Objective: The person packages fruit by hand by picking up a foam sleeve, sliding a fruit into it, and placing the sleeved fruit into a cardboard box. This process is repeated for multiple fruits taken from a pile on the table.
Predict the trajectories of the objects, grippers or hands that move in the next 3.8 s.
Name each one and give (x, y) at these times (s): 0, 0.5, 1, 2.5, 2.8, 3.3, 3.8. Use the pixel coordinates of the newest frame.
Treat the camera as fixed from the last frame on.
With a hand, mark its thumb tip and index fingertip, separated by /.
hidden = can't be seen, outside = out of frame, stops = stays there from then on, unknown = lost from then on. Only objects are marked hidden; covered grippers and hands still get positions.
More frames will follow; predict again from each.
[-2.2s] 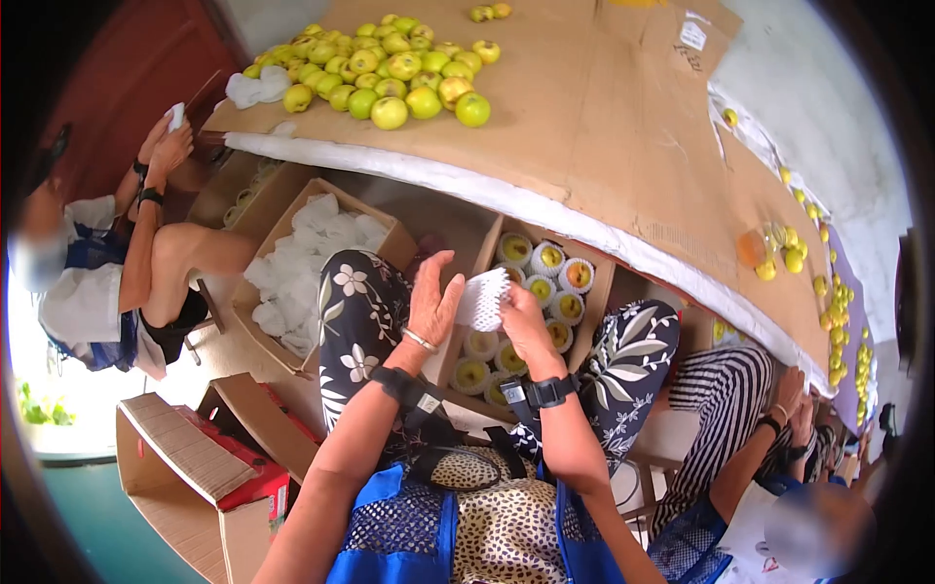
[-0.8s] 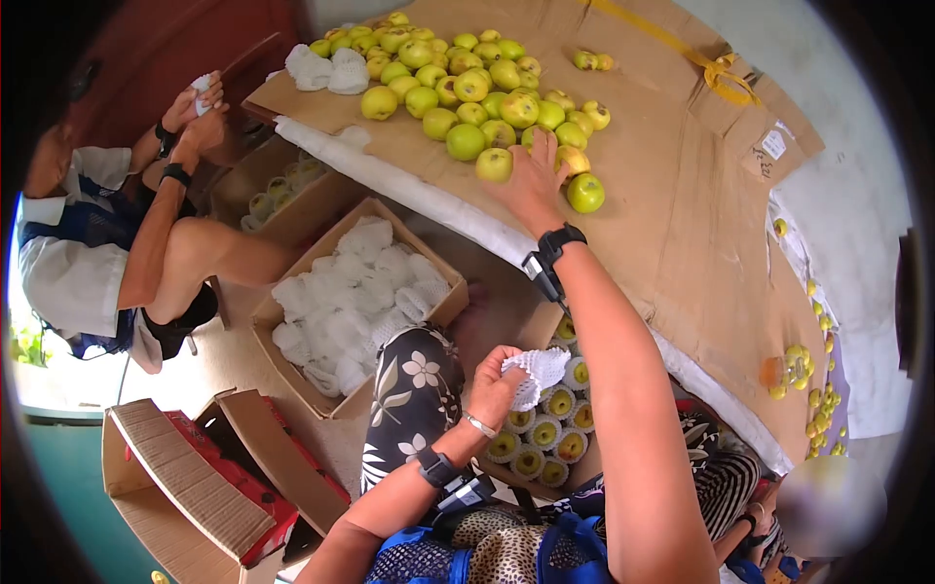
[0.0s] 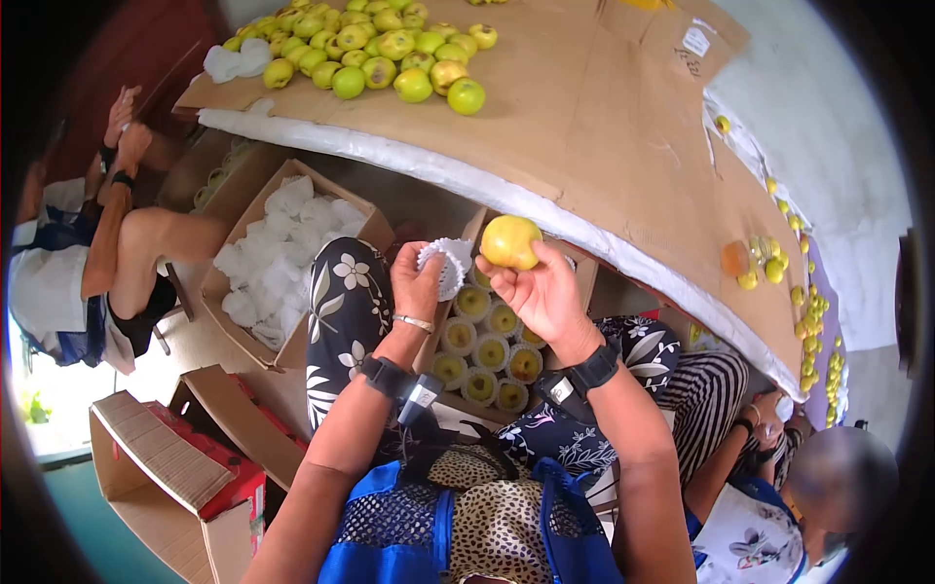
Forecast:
yellow-green apple: (510, 242) (508, 323) (520, 303) (493, 275) (485, 268) (524, 271) (529, 274)
white foam net sleeve: (446, 267) (495, 271) (510, 276) (496, 259) (485, 252) (521, 260) (521, 273)
left hand: (440, 251)/(438, 249) (495, 273)/(485, 262) (496, 284)/(498, 275) (487, 281)/(474, 248) (484, 280)/(464, 243) (482, 282)/(490, 259) (513, 324)/(515, 312)
right hand: (534, 240)/(504, 231) (502, 339)/(524, 291) (498, 326)/(536, 270) (517, 294)/(519, 286) (504, 301)/(534, 266) (506, 290)/(544, 260) (523, 284)/(535, 264)

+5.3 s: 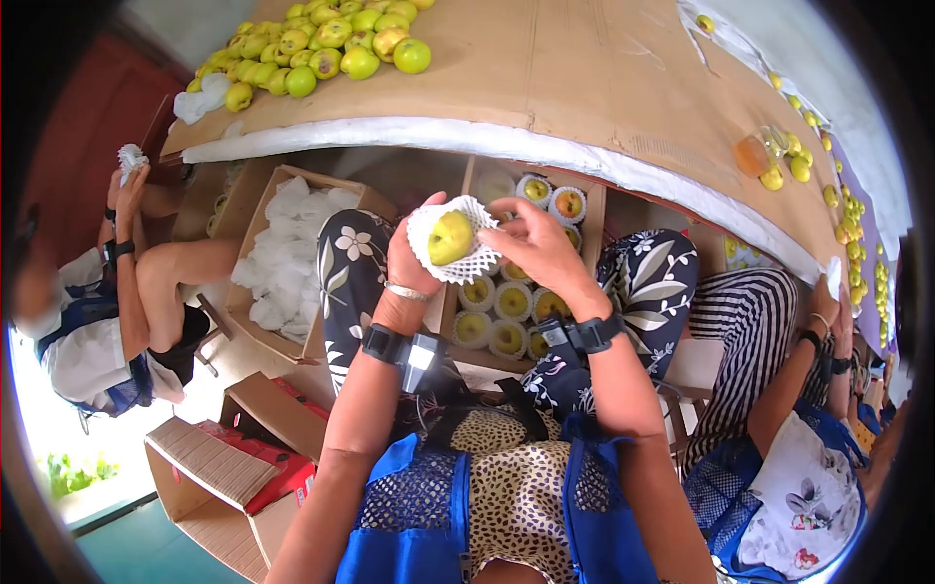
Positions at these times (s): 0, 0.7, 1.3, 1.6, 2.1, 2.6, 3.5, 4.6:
left hand: (412, 212)/(441, 196) (405, 209)/(432, 202) (432, 212)/(446, 208) (425, 211)/(441, 204) (418, 212)/(446, 209) (417, 219)/(440, 217) (421, 205)/(450, 205) (434, 214)/(458, 213)
right hand: (487, 235)/(494, 217) (483, 236)/(504, 202) (473, 258)/(486, 212) (450, 256)/(453, 224) (472, 263)/(481, 231) (475, 248)/(476, 224) (464, 260)/(474, 208) (461, 249)/(476, 208)

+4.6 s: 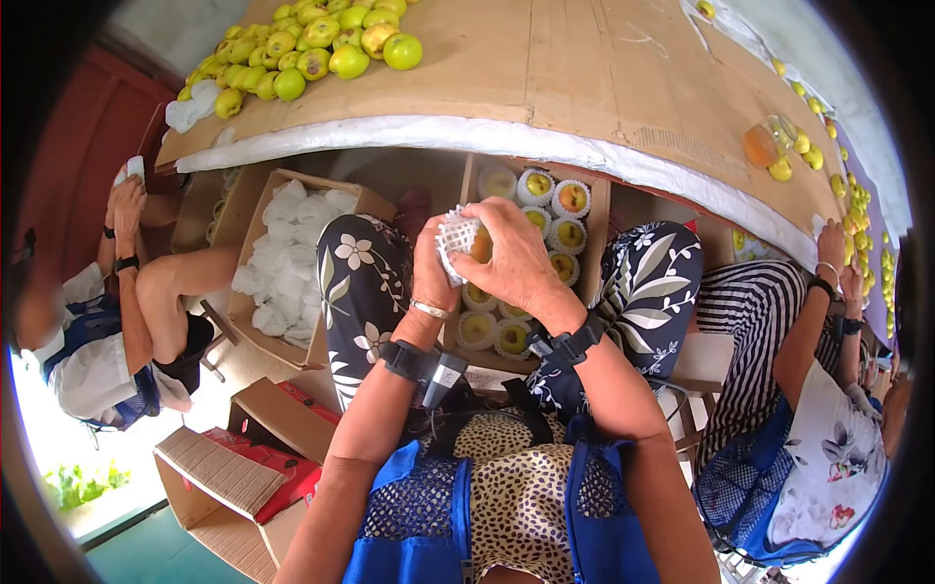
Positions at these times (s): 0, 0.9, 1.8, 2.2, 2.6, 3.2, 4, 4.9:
yellow-green apple: (465, 242) (437, 230) (427, 226) (432, 225) (430, 222) (454, 236) (449, 233) (457, 258)
white foam net sleeve: (460, 244) (435, 237) (429, 231) (430, 230) (431, 226) (454, 237) (449, 233) (458, 256)
left hand: (431, 219)/(457, 216) (401, 218)/(431, 201) (391, 217)/(414, 200) (395, 218)/(422, 198) (391, 218)/(416, 194) (420, 225)/(449, 209) (446, 235)/(449, 215) (459, 255)/(465, 238)
right hand: (460, 255)/(474, 211) (479, 245)/(471, 217) (460, 278)/(460, 268) (451, 262)/(465, 239) (462, 259)/(469, 250) (435, 281)/(489, 187) (464, 242)/(492, 186) (471, 234)/(464, 235)

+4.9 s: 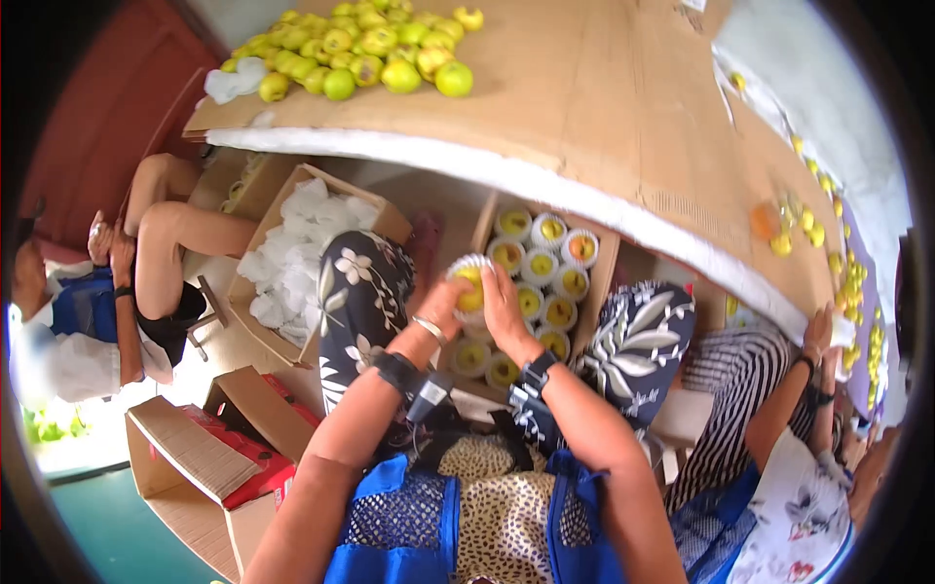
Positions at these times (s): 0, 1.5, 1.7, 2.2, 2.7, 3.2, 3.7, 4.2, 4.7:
yellow-green apple: (469, 288) (447, 247) (445, 245) (450, 243) (450, 245) (459, 242) (490, 246) (485, 268) (483, 269)
white foam net sleeve: (470, 286) (449, 247) (447, 245) (450, 243) (450, 245) (459, 242) (490, 247) (485, 268) (483, 269)
left hand: (471, 285)/(478, 270) (443, 245)/(455, 226) (442, 242)/(454, 225) (446, 242)/(455, 224) (446, 243)/(453, 224) (455, 239)/(464, 221) (489, 241)/(494, 228) (486, 264)/(488, 251) (485, 268)/(472, 254)
right hand: (487, 268)/(478, 267) (692, 373)/(671, 340) (760, 362)/(733, 341) (782, 352)/(763, 340) (834, 302)/(820, 291) (840, 325)/(835, 312) (650, 248)/(663, 196) (541, 272)/(514, 277) (516, 282)/(504, 275)

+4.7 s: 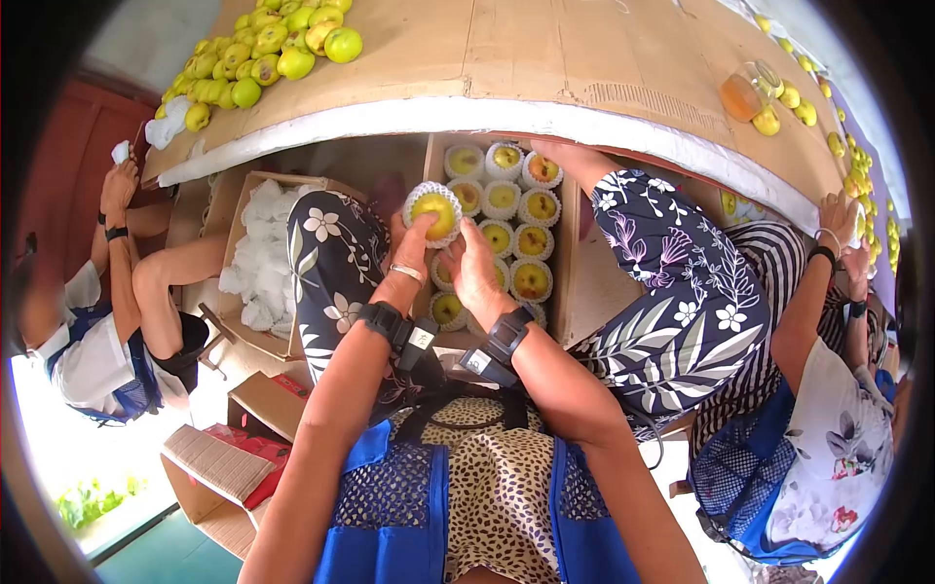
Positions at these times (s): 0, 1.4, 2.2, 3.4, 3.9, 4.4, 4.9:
yellow-green apple: (431, 215) (447, 239) (445, 238) (446, 241) (440, 230) (442, 227) (491, 196)
white foam net sleeve: (431, 215) (448, 241) (446, 238) (447, 242) (443, 232) (442, 227) (491, 196)
left hand: (430, 213)/(418, 203) (433, 211)/(446, 213) (420, 203)/(438, 210) (430, 206)/(444, 214) (432, 200)/(438, 204) (397, 194)/(437, 197) (380, 195)/(398, 191)
right hand: (463, 218)/(454, 215) (443, 238)/(450, 218) (435, 238)/(449, 218) (438, 238)/(456, 224) (471, 204)/(476, 204) (445, 233)/(450, 226) (492, 196)/(496, 199)

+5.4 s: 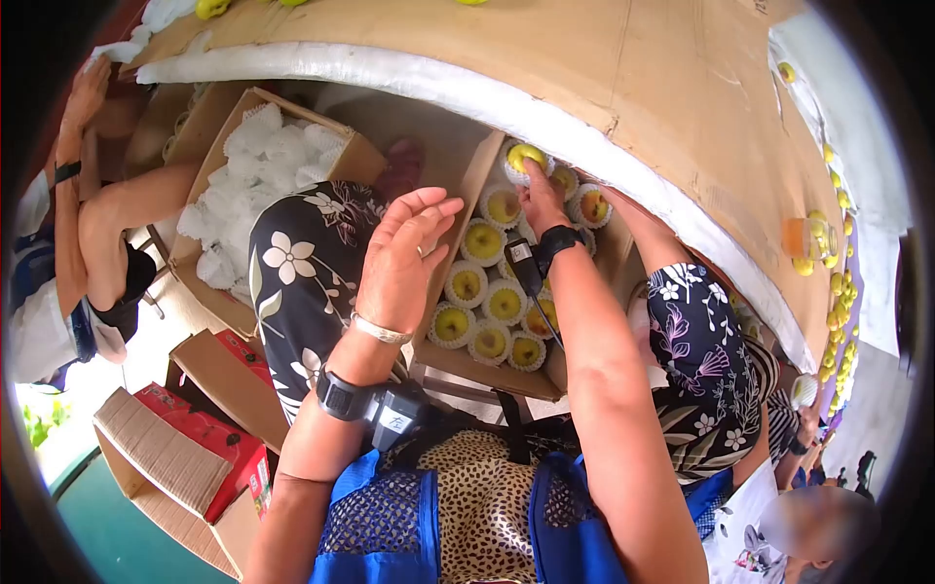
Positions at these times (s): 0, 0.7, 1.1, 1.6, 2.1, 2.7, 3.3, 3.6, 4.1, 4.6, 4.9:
left hand: (426, 210)/(440, 192) (446, 221)/(458, 206) (450, 224)/(463, 210) (313, 176)/(301, 123) (320, 186)/(307, 165) (351, 113)/(346, 102) (373, 145)/(373, 125) (417, 191)/(421, 166) (428, 196)/(422, 169) (441, 269)/(428, 253) (446, 258)/(435, 249)
right hand: (527, 158)/(531, 168) (522, 153)/(532, 161) (524, 154)/(534, 159) (588, 199)/(602, 179) (631, 194)/(649, 173) (644, 209)/(666, 188) (635, 263)/(657, 226) (658, 303)/(679, 263) (597, 266)/(616, 256) (582, 284)/(580, 288) (577, 289)/(577, 288)

